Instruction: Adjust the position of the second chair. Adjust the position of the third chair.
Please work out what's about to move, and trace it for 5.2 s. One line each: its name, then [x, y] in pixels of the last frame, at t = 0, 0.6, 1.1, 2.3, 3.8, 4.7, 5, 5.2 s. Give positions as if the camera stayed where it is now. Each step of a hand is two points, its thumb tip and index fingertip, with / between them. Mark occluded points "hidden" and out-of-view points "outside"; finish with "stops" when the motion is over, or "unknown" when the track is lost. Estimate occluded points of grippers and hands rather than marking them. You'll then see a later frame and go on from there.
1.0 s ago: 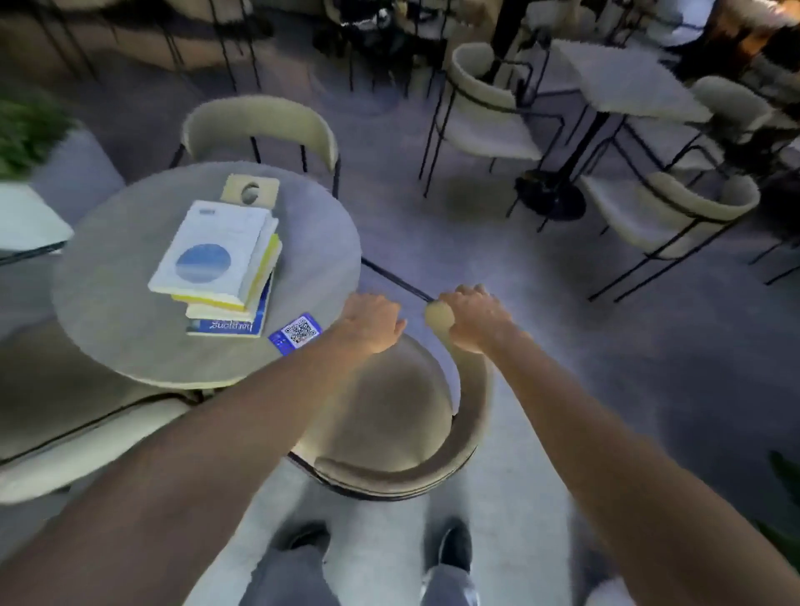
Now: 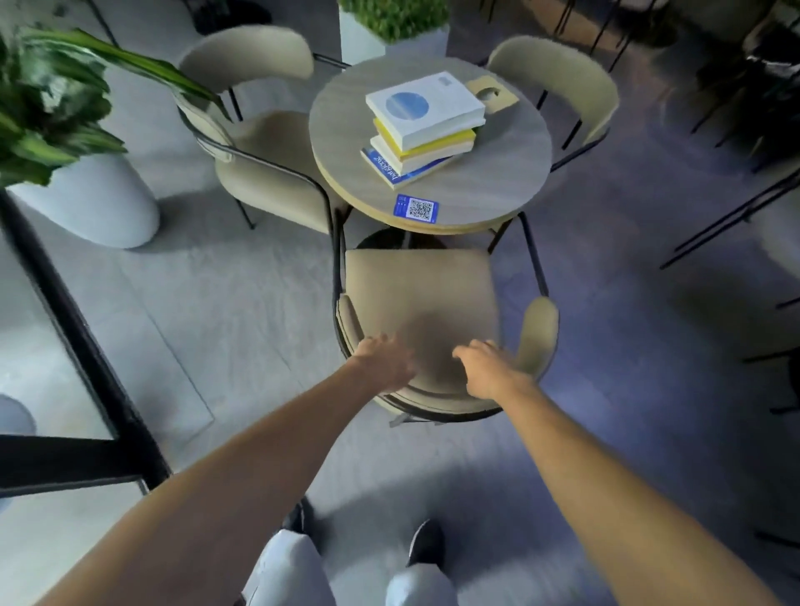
beige padded chair with black metal frame: [428, 322] [436, 333] [437, 346] [465, 368] stops
left hand: [415, 370]/[407, 352] [415, 403]/[415, 393] [417, 425]/[418, 411] [506, 322]/[499, 303] [567, 9]/[554, 18] [531, 22]/[516, 37] [559, 31]/[550, 47] [578, 39]/[571, 54]
right hand: [478, 375]/[459, 358] [495, 409]/[478, 398] [500, 425]/[477, 411] [567, 348]/[539, 322] [597, 10]/[572, 7] [527, 12]/[512, 26] [545, 25]/[530, 40] [559, 33]/[549, 49]

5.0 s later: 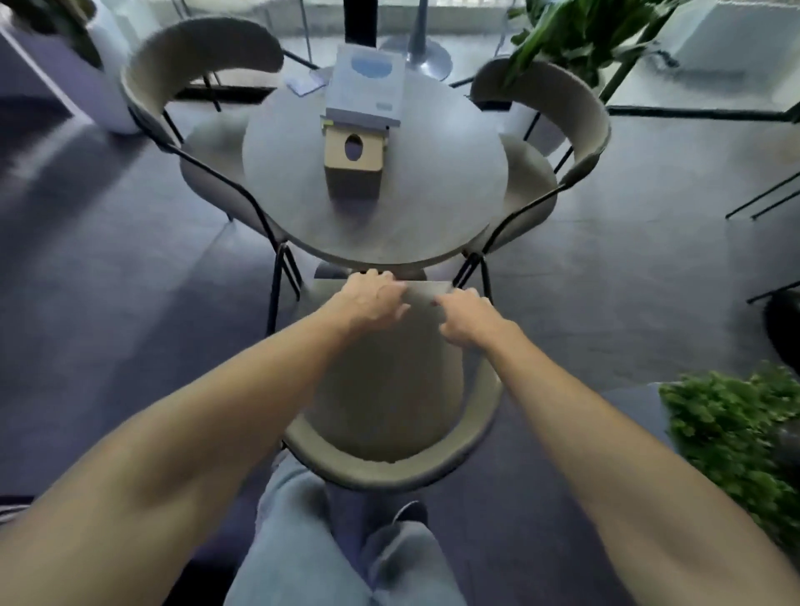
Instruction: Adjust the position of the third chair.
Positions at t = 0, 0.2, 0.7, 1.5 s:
left hand: [407, 304]/[397, 294] [394, 359]/[382, 345] [362, 462]/[348, 455] [354, 488]/[348, 481]
right hand: [444, 323]/[435, 299] [436, 373]/[421, 346] [402, 459]/[401, 454] [403, 485]/[408, 484]

